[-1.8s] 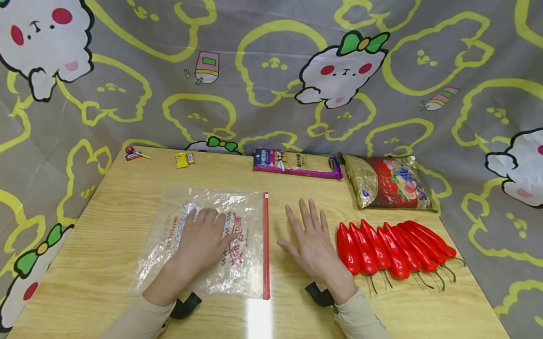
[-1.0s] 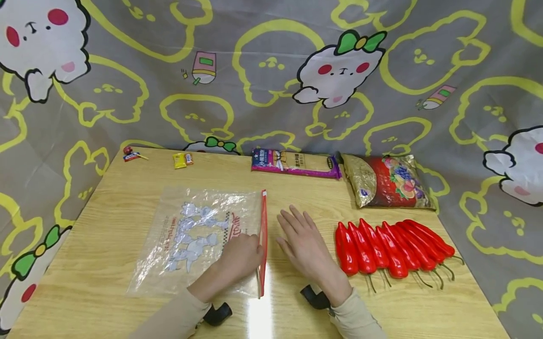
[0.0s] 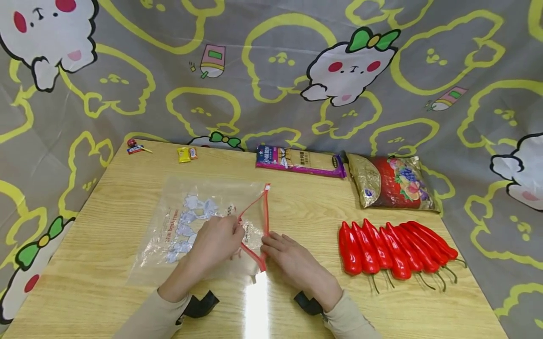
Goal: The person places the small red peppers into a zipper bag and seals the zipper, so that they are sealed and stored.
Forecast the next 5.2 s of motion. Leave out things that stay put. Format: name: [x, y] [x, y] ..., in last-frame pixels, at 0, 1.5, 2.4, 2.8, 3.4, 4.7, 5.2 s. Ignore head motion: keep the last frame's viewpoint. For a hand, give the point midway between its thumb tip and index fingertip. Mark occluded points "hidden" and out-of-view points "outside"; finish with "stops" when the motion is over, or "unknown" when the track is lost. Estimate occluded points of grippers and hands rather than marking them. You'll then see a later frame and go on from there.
clear zipper bag with red seal: [200, 234] [191, 234] stops
red pepper: [350, 250] [297, 236] [211, 242] [193, 242] stops
red pepper: [366, 250] [366, 250] [366, 250] [366, 250] [362, 247] [256, 223] [221, 223]
right hand: [276, 251] [316, 239] [249, 239] [279, 231] [374, 249] [277, 223] [250, 222]

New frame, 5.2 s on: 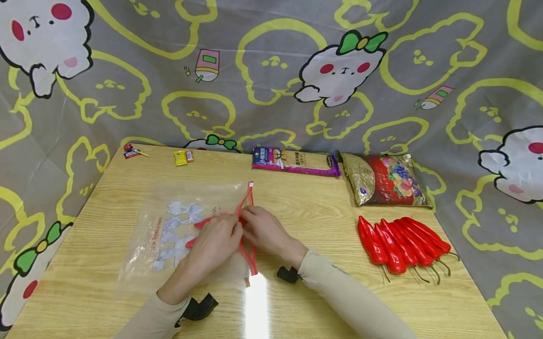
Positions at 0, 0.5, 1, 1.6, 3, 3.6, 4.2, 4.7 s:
red pepper: [219, 222] [212, 224] stops
red pepper: [372, 241] [372, 241] [372, 241] [369, 238] [260, 212] [230, 210] stops
right hand: [247, 222] [246, 228] [278, 225] [382, 240] [283, 216] [253, 215] [260, 218] [357, 227]

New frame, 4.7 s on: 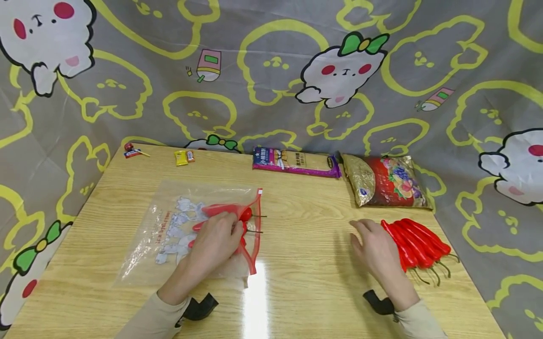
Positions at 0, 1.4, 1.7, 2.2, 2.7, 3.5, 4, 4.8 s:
red pepper: [394, 250] [299, 240] [263, 249] [235, 259] [225, 262] stops
red pepper: [402, 245] [402, 245] [402, 245] [402, 245] [402, 245] [402, 245] [397, 244] [319, 231]
right hand: [358, 228] [317, 242] [283, 246] [259, 247] [252, 250] [384, 234] [408, 253] [339, 235]

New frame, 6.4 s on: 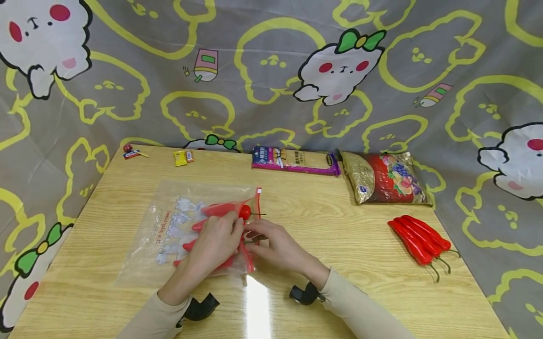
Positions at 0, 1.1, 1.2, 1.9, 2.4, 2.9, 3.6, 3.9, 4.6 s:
red pepper: [214, 244] [184, 251] stops
red pepper: [411, 243] [407, 240] [406, 240] [363, 228] [268, 226] [231, 228] [215, 228] [195, 231] [195, 231]
right hand: [253, 237] [419, 248] [418, 248] [375, 231] [288, 229] [256, 227] [249, 227] [292, 220] [429, 231]

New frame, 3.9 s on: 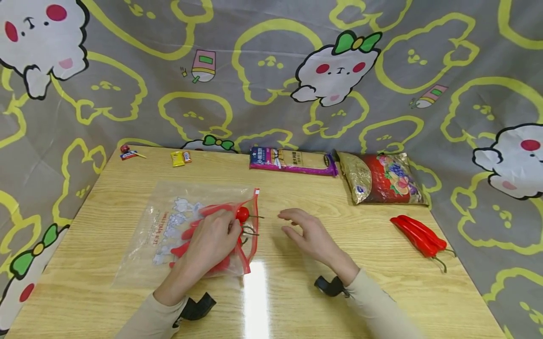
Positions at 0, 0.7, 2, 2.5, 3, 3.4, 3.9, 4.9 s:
red pepper: [415, 237] [411, 233] [377, 220] [286, 219] [243, 216] [218, 214] [214, 213] [204, 211]
right hand: [290, 220] [425, 230] [388, 224] [303, 221] [265, 219] [247, 218] [249, 218] [425, 224]

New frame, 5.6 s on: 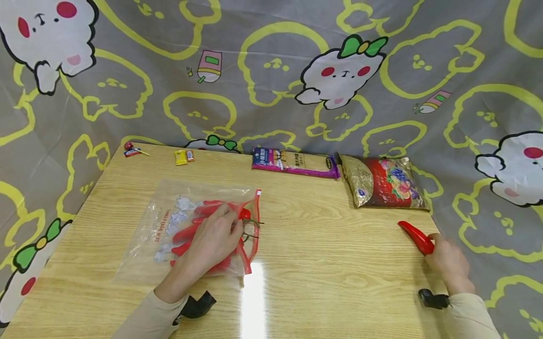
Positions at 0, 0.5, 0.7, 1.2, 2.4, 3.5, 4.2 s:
clear zipper bag with red seal: [189, 233] [189, 233] [189, 233] [189, 233] [190, 233] [206, 239] [230, 243]
red pepper: [418, 238] [345, 224] [302, 220] [258, 211] [228, 197] [246, 205] hidden
left hand: [250, 226] [250, 223] [250, 223] [251, 223] [253, 220] [263, 236] [271, 252]
right hand: [436, 245] [364, 228] [323, 226] [277, 215] [258, 210] [293, 214] [303, 230]

